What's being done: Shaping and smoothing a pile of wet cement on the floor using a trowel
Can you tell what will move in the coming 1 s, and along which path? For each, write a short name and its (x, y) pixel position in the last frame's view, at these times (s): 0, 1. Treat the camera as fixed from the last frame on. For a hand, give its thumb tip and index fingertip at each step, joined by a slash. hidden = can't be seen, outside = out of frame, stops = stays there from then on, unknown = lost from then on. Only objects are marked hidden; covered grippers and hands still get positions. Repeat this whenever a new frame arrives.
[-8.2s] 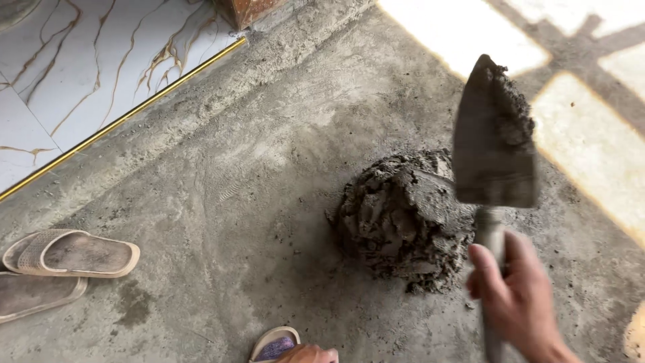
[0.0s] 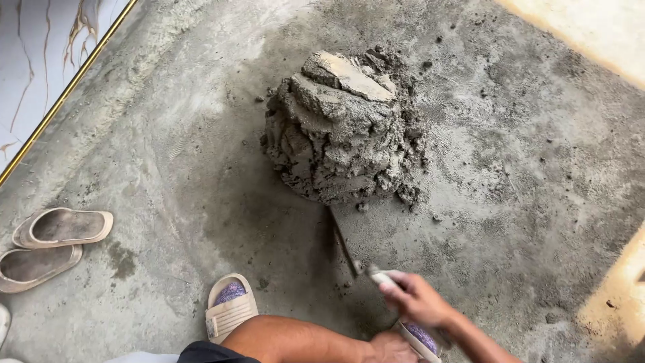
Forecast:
pointed metal trowel with wooden handle: (355, 266) (476, 214)
left hand: (411, 360)/(417, 350) (402, 357)/(401, 357)
right hand: (384, 288)/(372, 283) (501, 243)/(480, 238)

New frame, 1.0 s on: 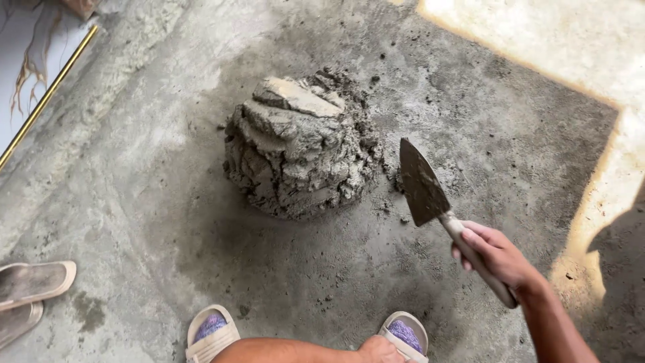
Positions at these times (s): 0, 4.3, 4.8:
pointed metal trowel with wooden handle: (439, 209) (418, 117) (407, 88)
left hand: (397, 358)/(396, 358) (450, 233)/(453, 235) unknown
right hand: (464, 233)/(446, 231) (446, 128)/(441, 115) (442, 109)/(433, 90)

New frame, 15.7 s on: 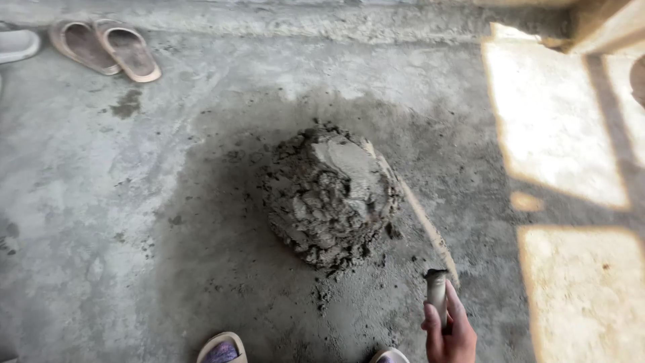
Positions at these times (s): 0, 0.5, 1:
pointed metal trowel with wooden handle: (437, 260) (421, 285) (343, 352)
right hand: (430, 311)/(445, 286) (431, 327)/(418, 312) (376, 354)/outside

